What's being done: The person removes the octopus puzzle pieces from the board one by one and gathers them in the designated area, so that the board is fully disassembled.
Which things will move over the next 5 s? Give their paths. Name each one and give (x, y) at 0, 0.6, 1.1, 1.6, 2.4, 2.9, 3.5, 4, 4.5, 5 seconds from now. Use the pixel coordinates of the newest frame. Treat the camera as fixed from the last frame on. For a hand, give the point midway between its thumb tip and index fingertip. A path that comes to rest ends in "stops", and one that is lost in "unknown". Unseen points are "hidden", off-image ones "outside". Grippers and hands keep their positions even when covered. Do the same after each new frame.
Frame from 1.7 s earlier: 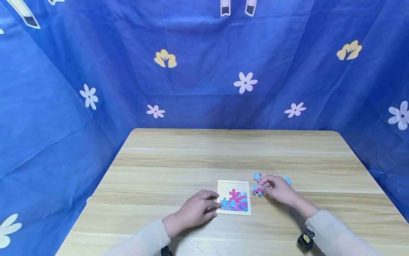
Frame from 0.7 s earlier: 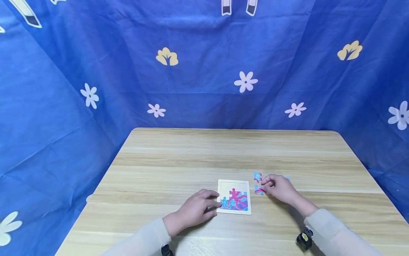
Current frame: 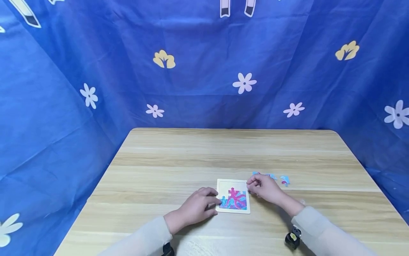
mostly pink puzzle piece: (233, 193) (233, 193) (232, 193) (234, 193) (254, 189) (267, 190) (272, 190) (272, 191) (273, 195) (273, 195)
right hand: (237, 187) (224, 189) (223, 191) (224, 190) (245, 184) (259, 185) (263, 187) (263, 186) (257, 187) (244, 190)

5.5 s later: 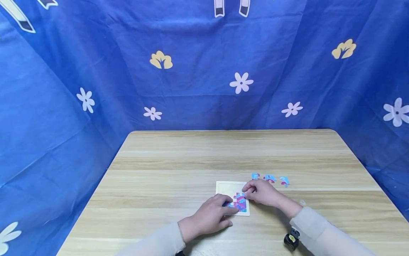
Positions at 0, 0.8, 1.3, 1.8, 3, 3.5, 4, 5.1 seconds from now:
blue puzzle piece with pink stripe: (240, 197) (240, 196) (239, 196) (248, 191) (280, 193) (285, 193) (285, 193) hidden
right hand: (234, 195) (232, 196) (233, 194) (241, 189) (272, 190) (277, 191) (278, 192) (244, 189)

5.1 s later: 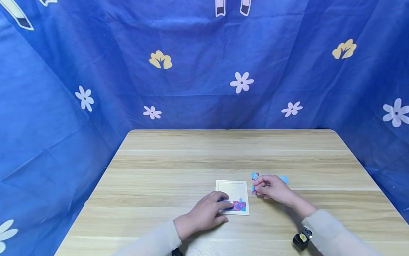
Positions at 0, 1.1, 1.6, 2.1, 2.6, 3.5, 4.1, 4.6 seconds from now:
turquoise corner puzzle piece: hidden (223, 205) (223, 205) (222, 204) (222, 203) (242, 202) (256, 203) (257, 205)
left hand: (221, 213) (207, 202) stops
right hand: (244, 188) (217, 200) (214, 202) (214, 202) (214, 200) (234, 198) (248, 198) (249, 202)

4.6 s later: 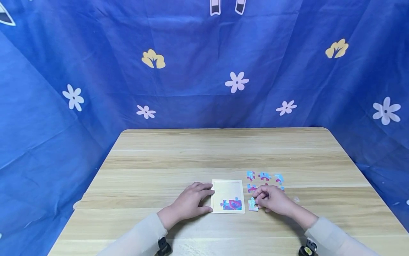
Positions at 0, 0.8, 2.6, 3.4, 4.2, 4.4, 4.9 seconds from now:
blue and purple edge puzzle piece: (228, 205) (228, 205) (227, 204) (230, 202) (253, 202) (259, 204) (267, 205)
right hand: (245, 201) (239, 198) (219, 202) (222, 200) (245, 198) (250, 201) (258, 204)

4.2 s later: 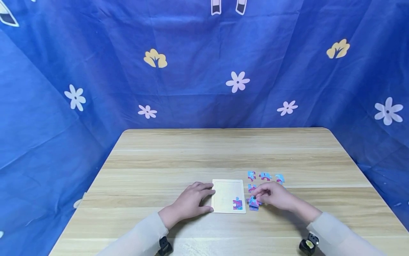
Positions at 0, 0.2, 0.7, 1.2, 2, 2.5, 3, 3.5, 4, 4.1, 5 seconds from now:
blue and purple edge puzzle piece: (253, 201) (259, 204) (267, 205) (267, 205) (269, 210) stops
pink and blue corner puzzle piece: (238, 205) (238, 205) (238, 205) (238, 205) (238, 205) (238, 205) (238, 207) (237, 206) (237, 205) (237, 205) (263, 204)
right hand: (245, 198) (250, 201) (258, 204) (259, 204) (242, 197) (229, 197) (226, 201) (226, 202) (227, 202) (227, 201) (252, 200)

